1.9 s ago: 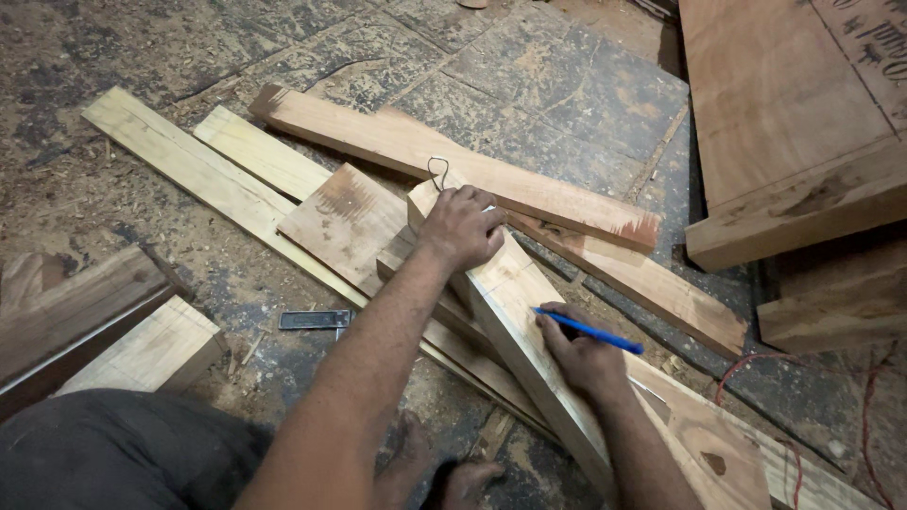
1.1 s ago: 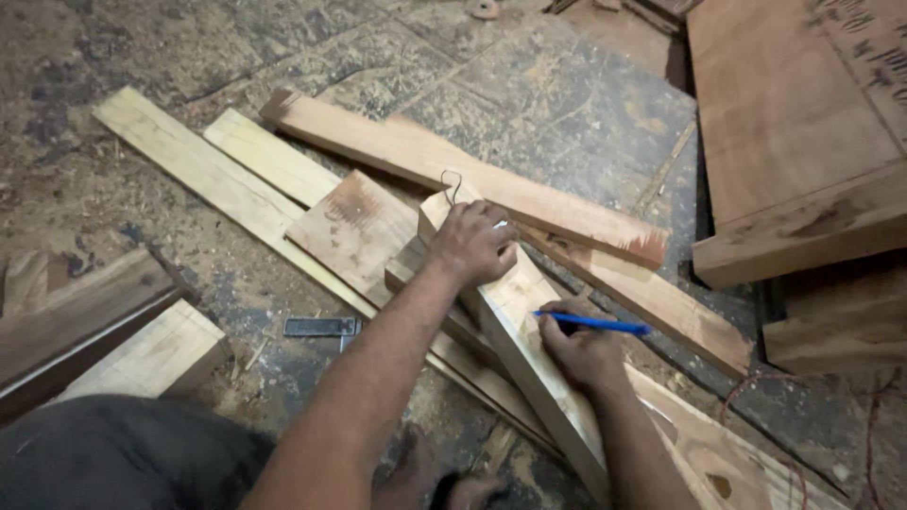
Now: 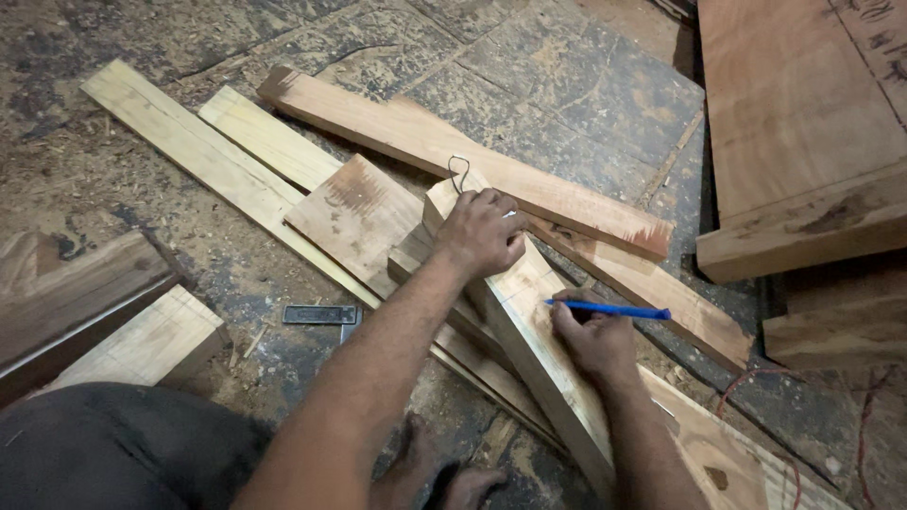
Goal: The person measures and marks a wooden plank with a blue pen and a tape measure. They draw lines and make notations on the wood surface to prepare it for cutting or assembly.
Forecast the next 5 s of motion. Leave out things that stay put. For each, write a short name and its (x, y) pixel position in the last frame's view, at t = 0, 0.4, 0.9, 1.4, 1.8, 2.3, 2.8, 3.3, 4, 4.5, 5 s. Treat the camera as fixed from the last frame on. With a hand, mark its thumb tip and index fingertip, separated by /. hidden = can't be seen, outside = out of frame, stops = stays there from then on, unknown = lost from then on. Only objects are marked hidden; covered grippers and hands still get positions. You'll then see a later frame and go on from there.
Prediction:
blue pen: (608, 309) (606, 309) (605, 301) (674, 307) (665, 313) (643, 309) (593, 338) (586, 338) (636, 321) (609, 318) (606, 316)
right hand: (554, 305)/(557, 297) (555, 309)/(555, 302) (558, 294)/(557, 290) (622, 287)/(625, 280) (614, 297)/(617, 284) (590, 302)/(588, 294) (550, 331)/(550, 318) (545, 332)/(543, 319) (583, 316)/(580, 312) (563, 321)/(559, 321) (564, 316)/(559, 317)

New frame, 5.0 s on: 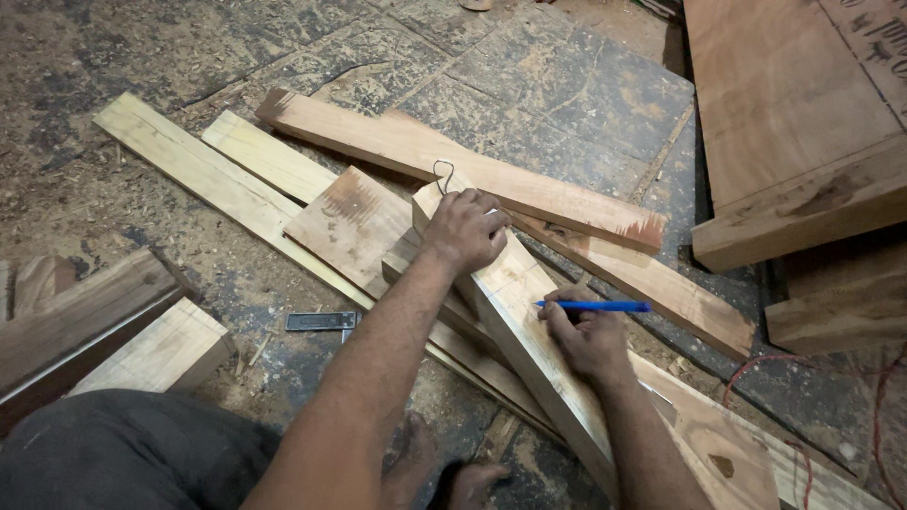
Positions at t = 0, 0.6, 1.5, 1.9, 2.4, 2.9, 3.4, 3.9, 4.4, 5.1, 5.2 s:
blue pen: (594, 305) (616, 298) (589, 319) (609, 307) (623, 305) (623, 292) (622, 303) (611, 308) (643, 302) (628, 301) (631, 299)
right hand: (552, 307)/(548, 308) (567, 298)/(563, 301) (545, 321)/(546, 313) (562, 313)/(560, 310) (575, 306)/(571, 301) (577, 303)/(572, 316) (570, 316)/(570, 316) (565, 319)/(567, 319) (587, 312)/(586, 320) (577, 310)/(580, 309) (582, 309)/(582, 311)

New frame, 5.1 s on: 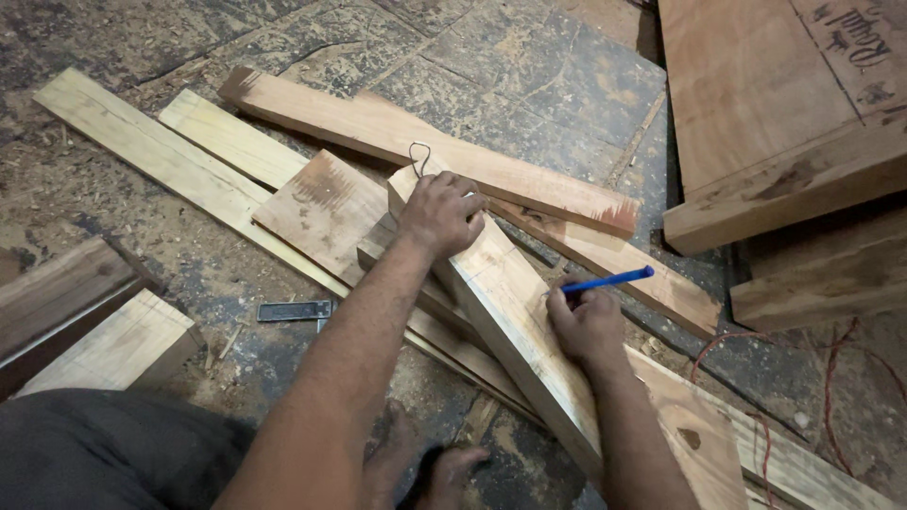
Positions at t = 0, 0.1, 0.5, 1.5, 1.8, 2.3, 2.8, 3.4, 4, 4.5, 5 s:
blue pen: (602, 282) (605, 280) (606, 286) (622, 285) (601, 300) (573, 309) (570, 303) (568, 304) (568, 304) (567, 301) (576, 313)
right hand: (553, 292)/(557, 291) (558, 291)/(559, 294) (559, 297)/(557, 302) (569, 293)/(566, 296) (550, 305)/(554, 303) (527, 318)/(529, 309) (523, 316)/(525, 311) (521, 312)/(523, 308) (520, 313)/(523, 309) (520, 312)/(523, 307) (527, 318)/(525, 308)

